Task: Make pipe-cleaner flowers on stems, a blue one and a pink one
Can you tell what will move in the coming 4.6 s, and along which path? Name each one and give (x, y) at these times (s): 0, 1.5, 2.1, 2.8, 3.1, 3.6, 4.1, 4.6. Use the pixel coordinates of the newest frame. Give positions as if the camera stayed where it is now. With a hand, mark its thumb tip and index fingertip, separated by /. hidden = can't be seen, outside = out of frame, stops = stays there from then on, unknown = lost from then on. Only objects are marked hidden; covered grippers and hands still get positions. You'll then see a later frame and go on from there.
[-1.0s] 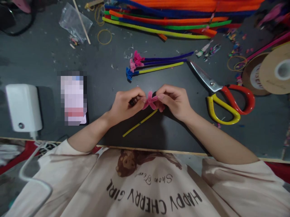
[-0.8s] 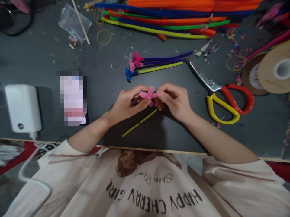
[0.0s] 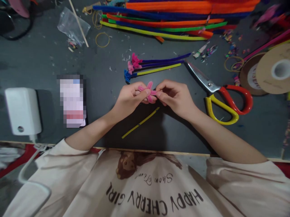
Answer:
pink pipe-cleaner flower head: (149, 92) (138, 89) (140, 92) (142, 93) (142, 93) (142, 94) (142, 94) (144, 92)
scissors with red and yellow handles: (216, 92) hidden (194, 113) (195, 114) (195, 114) (195, 114) (196, 114) (202, 115)
left hand: (153, 89)/(150, 96) (146, 93)/(142, 91) (154, 93)/(150, 96) (154, 96)/(152, 98) (154, 96)/(152, 99) (155, 97)/(153, 101) (156, 97)/(153, 101) (152, 87)/(155, 95)

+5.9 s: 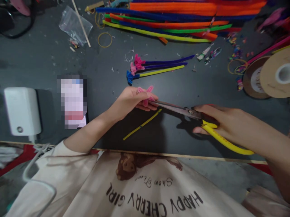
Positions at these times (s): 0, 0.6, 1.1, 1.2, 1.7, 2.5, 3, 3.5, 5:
scissors with red and yellow handles: (198, 116) (211, 111) (202, 115) (202, 114) (206, 109) (220, 94) stops
left hand: (154, 93)/(157, 100) (156, 90)/(154, 96) (162, 101)/(156, 104) (162, 101)/(156, 104) (159, 93)/(156, 97) (148, 80)/(158, 81) (146, 80)/(156, 78) (153, 88)/(160, 89) (149, 84)/(144, 89)
right hand: (193, 129)/(191, 114) (199, 125)/(202, 112) (194, 127)/(195, 113) (195, 127)/(195, 112) (198, 121)/(200, 108) (190, 100)/(187, 98) (159, 96)/(160, 101) (153, 91)/(157, 99) (157, 91)/(160, 95)

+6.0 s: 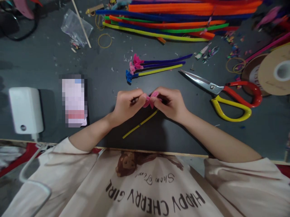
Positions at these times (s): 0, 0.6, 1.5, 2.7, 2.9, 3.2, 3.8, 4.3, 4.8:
pink pipe-cleaner flower head: (150, 100) (148, 94) (146, 91) (150, 97) (146, 89) (139, 83) (129, 77) (134, 79) (137, 86)
scissors with red and yellow handles: (217, 92) (217, 92) (217, 92) (217, 92) (217, 92) (217, 92) (217, 92) (218, 91) (224, 93)
short yellow pipe-cleaner stem: (142, 124) (142, 124) (142, 124) (142, 124) (142, 124) (142, 124) (144, 103) (156, 90) (156, 90)
left hand: (147, 93)/(139, 107) (143, 86)/(137, 103) (153, 90)/(147, 91) (158, 99)/(151, 102) (152, 86)/(148, 91) (142, 78)/(142, 81) (130, 75)/(136, 73) (138, 81)/(143, 79) (144, 88)/(149, 86)
right hand: (149, 99)/(152, 106) (156, 89)/(157, 96) (153, 91)/(156, 95) (153, 88)/(155, 94) (157, 83)/(156, 88) (153, 89)/(155, 90) (165, 102)/(164, 106) (224, 98)/(228, 81) (218, 103)/(221, 90)

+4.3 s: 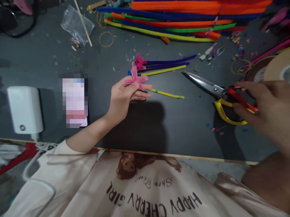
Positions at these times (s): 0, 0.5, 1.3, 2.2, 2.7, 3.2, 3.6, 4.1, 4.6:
pink pipe-cleaner flower head: (136, 80) (139, 87) (140, 91) (142, 92) (143, 93) (144, 95) (142, 92) (145, 94) (142, 91)
scissors with red and yellow handles: (222, 94) (228, 96) (194, 115) (196, 115) (198, 116) (199, 117) (202, 114) stops
left hand: (140, 82)/(145, 80) (146, 89)/(151, 88) (150, 95)/(151, 96) (153, 93)/(153, 97) (156, 96)/(154, 99) (158, 98)/(155, 101) (157, 95)/(155, 98) (159, 98)/(155, 102) (156, 93)/(153, 97)
right hand: (228, 100)/(233, 83) (221, 105)/(224, 92) (184, 130)/(189, 110) (188, 129)/(190, 114) (190, 130)/(193, 117) (190, 130)/(193, 117) (193, 129)/(194, 113) (192, 129)/(194, 116) (192, 131)/(195, 116)

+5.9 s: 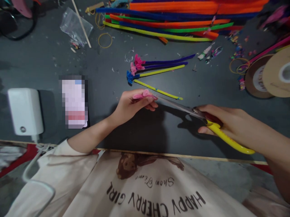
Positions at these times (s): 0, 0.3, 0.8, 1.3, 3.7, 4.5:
pink pipe-cleaner flower head: (145, 95) (144, 94) (141, 88) (143, 89) (146, 91) (143, 89)
scissors with red and yellow handles: (203, 116) (202, 114) (209, 109) (201, 114) hidden (200, 113)
left hand: (157, 98)/(155, 102) (156, 98)/(154, 102) (152, 91)/(153, 93) (145, 87)/(151, 93) (148, 90)/(152, 97) (149, 92)/(150, 98)
right hand: (196, 131)/(195, 118) (196, 129)/(194, 114) (199, 124)/(201, 112) (196, 128)/(196, 114) unknown

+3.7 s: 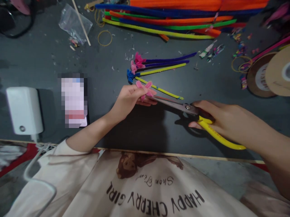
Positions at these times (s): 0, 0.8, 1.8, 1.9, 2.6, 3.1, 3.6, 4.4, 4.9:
pink pipe-cleaner flower head: (146, 90) (143, 88) (141, 87) (141, 87) (144, 90) (136, 81) (139, 83) (146, 89) (149, 93)
scissors with red and yellow handles: hidden (201, 112) (204, 110) (204, 112) (200, 108) (205, 110) (196, 107) (197, 105) (197, 105)
left hand: (148, 89)/(153, 96) (150, 91)/(151, 97) (147, 85)/(152, 92) (145, 85)/(152, 91) (150, 89)/(154, 95) (141, 76)/(149, 83) (140, 74)/(150, 82) (153, 86)/(147, 90) (156, 91)/(147, 97)

